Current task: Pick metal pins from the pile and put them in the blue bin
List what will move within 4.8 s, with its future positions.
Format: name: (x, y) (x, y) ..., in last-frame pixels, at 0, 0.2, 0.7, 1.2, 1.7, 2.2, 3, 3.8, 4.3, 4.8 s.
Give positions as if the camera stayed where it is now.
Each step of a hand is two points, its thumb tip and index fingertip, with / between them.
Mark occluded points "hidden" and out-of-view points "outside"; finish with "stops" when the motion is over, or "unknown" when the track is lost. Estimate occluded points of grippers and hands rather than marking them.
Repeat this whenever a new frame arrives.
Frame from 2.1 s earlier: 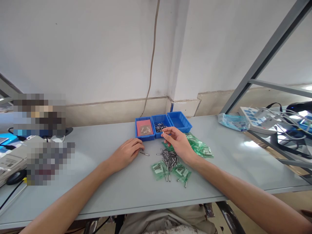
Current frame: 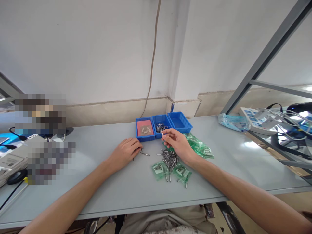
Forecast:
small bunch of metal pins: hidden hidden hidden hidden (134, 152) (134, 152) (132, 153) (129, 160) (128, 160) (128, 158)
left hand: (140, 148)/(142, 149) (140, 148)/(141, 149) (141, 148)/(141, 149) (140, 148)/(140, 151) (139, 149)/(137, 152) (137, 149)/(136, 153) (134, 151)/(134, 154) (135, 150)/(134, 153) (138, 148)/(141, 146) (134, 145)/(138, 146)

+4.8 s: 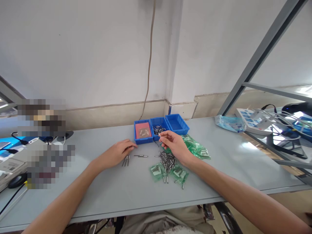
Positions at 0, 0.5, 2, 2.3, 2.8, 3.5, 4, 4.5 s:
small bunch of metal pins: (126, 160) (127, 160) (144, 154) (144, 153) (144, 154) stops
left hand: (133, 147)/(137, 149) (131, 161)/(126, 162) (142, 154)/(143, 155) (141, 153)/(142, 154) (140, 153)/(141, 154) (141, 155)/(140, 157) stops

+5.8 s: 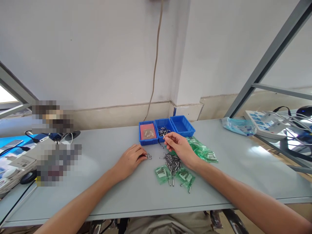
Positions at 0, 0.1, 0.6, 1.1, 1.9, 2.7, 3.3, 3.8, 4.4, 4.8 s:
small bunch of metal pins: (148, 157) (148, 156) (145, 154) (142, 152) (140, 150) (140, 151) (141, 151) (142, 153) (148, 162) (150, 165)
left hand: (147, 157)/(146, 157) (147, 156)/(146, 158) (143, 154)/(143, 155) (141, 153)/(140, 155) (140, 150)/(135, 155) (138, 146)/(131, 156) (139, 148)/(135, 155) (140, 149)/(135, 157) (147, 156)/(143, 164) (149, 159)/(146, 167)
right hand: (164, 137)/(165, 140) (164, 137)/(165, 140) (165, 137)/(165, 140) (164, 137)/(165, 140) (164, 137)/(165, 140) (164, 139)/(164, 145) (163, 142)/(162, 140) (166, 136)/(169, 146) (155, 158)/(154, 162) (153, 165)/(154, 169)

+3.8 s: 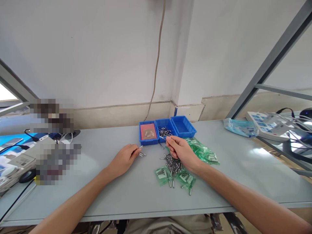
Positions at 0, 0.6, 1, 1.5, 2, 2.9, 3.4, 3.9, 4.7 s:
metal pin: (166, 138) (164, 140) (163, 142) (161, 144) (166, 143) (167, 136) stops
small bunch of metal pins: (142, 153) (148, 163) (150, 166) (145, 159) (141, 156) (143, 152) (142, 151) (142, 149) (141, 153)
left hand: (140, 149)/(135, 157) (147, 156)/(143, 165) (149, 160)/(146, 167) (145, 154)/(141, 162) (141, 149)/(134, 159) (142, 151)/(139, 155) (140, 150)/(138, 155) (139, 148)/(136, 154) (139, 148)/(136, 155)
right hand: (167, 136)/(170, 146) (155, 159)/(154, 163) (153, 166)/(154, 170) (161, 145)/(163, 147) (167, 137)/(170, 141) (167, 137)/(167, 139) stops

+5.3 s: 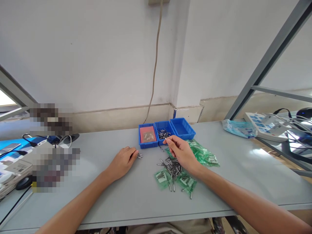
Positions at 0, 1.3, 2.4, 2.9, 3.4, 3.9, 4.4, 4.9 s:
right hand: (167, 139)/(165, 144) (167, 139)/(164, 145) (167, 139)/(164, 144) (169, 139)/(164, 141) (168, 140)/(165, 135) (171, 136)/(169, 139) (166, 141)/(165, 143) (164, 145)/(165, 146)

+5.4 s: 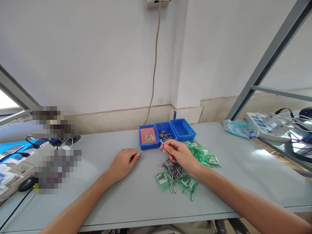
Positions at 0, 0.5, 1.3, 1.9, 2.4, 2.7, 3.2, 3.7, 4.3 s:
metal pin: (162, 142) (164, 141) (163, 145) (164, 141) (165, 143) (167, 138) hidden hidden hidden
small bunch of metal pins: (141, 157) (142, 158) (142, 159) (143, 158) (144, 159) (144, 161) (148, 164) (149, 166) (143, 156)
left hand: (139, 154)/(133, 161) (140, 155)/(136, 162) (140, 156)/(137, 162) (139, 155)/(138, 161) (139, 155)/(138, 161) (140, 157)/(140, 162) (145, 160)/(145, 166) (145, 161)/(146, 165) (140, 153)/(140, 157)
right hand: (163, 144)/(163, 149) (164, 144)/(163, 145) (164, 146)/(165, 145) (166, 143)/(164, 145) (164, 143)/(167, 149) (169, 138)/(166, 140) (156, 169)/(150, 169) (157, 164)/(151, 166) (162, 152)/(159, 154)

